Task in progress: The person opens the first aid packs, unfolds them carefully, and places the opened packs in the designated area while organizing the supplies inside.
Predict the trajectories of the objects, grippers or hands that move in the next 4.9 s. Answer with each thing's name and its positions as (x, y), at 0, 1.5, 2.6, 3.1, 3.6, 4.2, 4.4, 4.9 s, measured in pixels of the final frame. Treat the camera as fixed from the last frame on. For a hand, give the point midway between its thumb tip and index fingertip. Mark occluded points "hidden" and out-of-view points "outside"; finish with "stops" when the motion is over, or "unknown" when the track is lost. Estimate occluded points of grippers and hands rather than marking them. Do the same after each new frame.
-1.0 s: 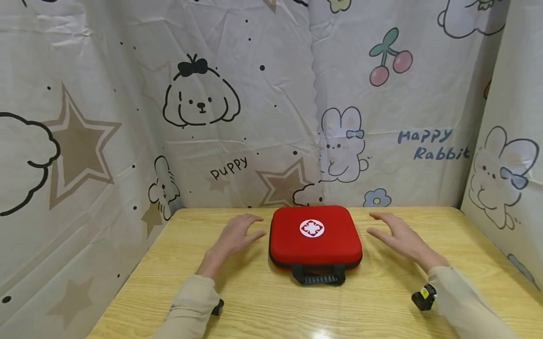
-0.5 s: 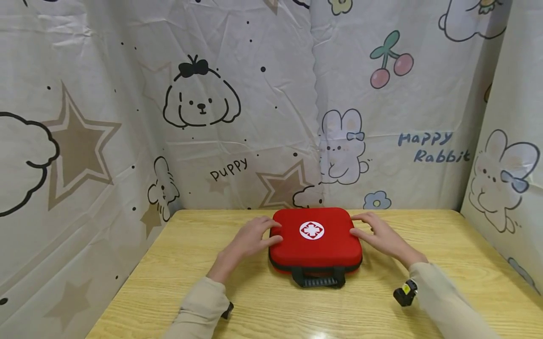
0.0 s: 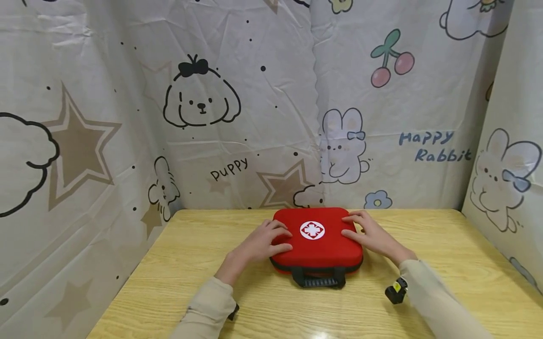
red zippered first aid case: (316, 243) (307, 242) stops
left hand: (290, 240) (275, 227) (300, 244) (292, 240) (287, 236) (313, 250) stops
right hand: (339, 224) (337, 240) (333, 231) (333, 237) (330, 243) (334, 237) (345, 235) (348, 242)

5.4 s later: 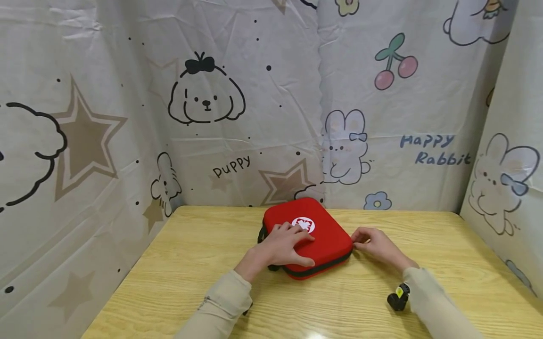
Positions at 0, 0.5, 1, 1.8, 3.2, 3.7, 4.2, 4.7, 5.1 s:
left hand: (313, 249) (314, 248) (315, 248) (319, 242) (302, 244) (308, 242) (310, 240) (312, 237) (314, 237)
right hand: (350, 241) (353, 243) (354, 251) (340, 258) (350, 248) (352, 253) (351, 256) stops

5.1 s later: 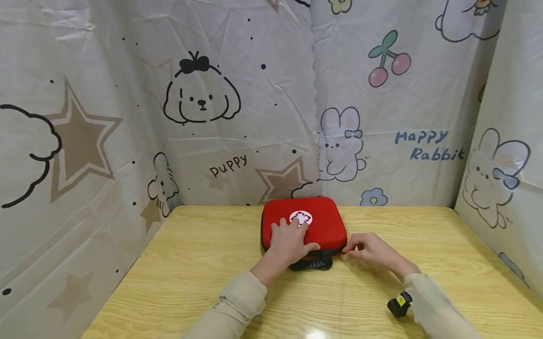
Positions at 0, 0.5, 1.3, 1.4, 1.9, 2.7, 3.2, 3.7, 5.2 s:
left hand: (310, 235) (312, 234) (287, 240) (287, 244) (289, 246) (292, 247) (299, 247) stops
right hand: (343, 252) (340, 252) (346, 245) (346, 244) (346, 246) (336, 252) (333, 253) (332, 254) (338, 255)

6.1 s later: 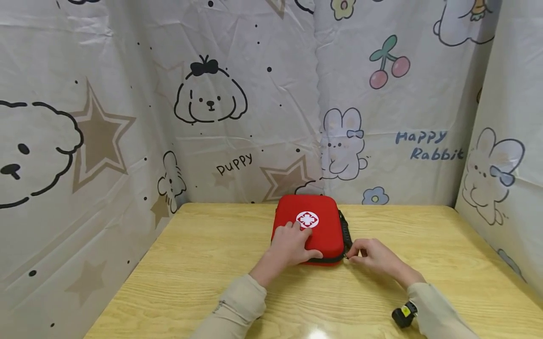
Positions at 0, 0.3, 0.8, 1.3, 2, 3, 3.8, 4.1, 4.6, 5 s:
red zippered first aid case: (309, 230) (309, 230) (309, 229) (310, 230) (306, 229) (303, 231) (303, 228) (301, 226) (298, 227) (297, 228)
right hand: (346, 256) (348, 256) (347, 256) (346, 257) (339, 259) (336, 253) (328, 262) stops

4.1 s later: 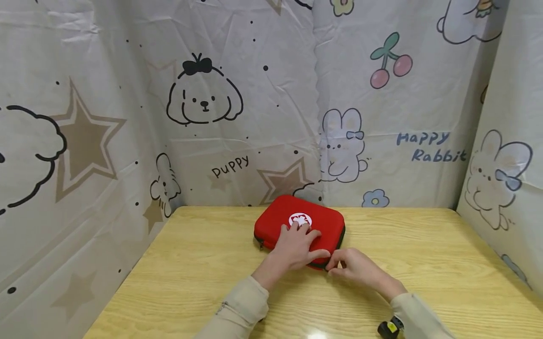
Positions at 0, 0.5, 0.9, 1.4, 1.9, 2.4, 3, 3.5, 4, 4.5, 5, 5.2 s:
red zippered first aid case: (300, 232) (296, 232) (295, 233) (295, 233) (295, 234) (295, 236) (300, 233) (303, 232) (307, 231) (310, 230) stops
left hand: (322, 242) (314, 247) (317, 247) (315, 246) (308, 249) (305, 251) (290, 241) (284, 238) (281, 234) (281, 229) (280, 225) (278, 223)
right hand: (326, 268) (328, 269) (326, 268) (325, 263) (330, 228) (325, 217) (334, 226) (335, 233) (336, 239) (335, 244) (332, 249) (333, 249)

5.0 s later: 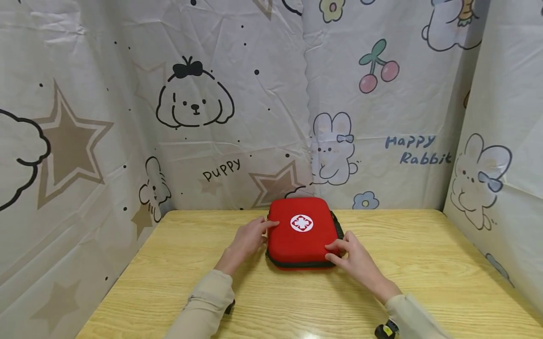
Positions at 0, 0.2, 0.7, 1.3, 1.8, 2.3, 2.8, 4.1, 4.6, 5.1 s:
red zippered first aid case: (304, 234) (304, 233) (306, 232) (304, 233) (305, 233) (305, 232) (304, 231) (296, 229) (293, 235) (298, 239)
left hand: (272, 228) (270, 226) (298, 237) (333, 255) (333, 259) (334, 250) (330, 241) (248, 214) (230, 243) (229, 254)
right hand: (324, 251) (325, 251) (340, 250) (339, 254) (339, 256) (340, 252) (336, 251) (351, 245) (358, 246) (367, 249)

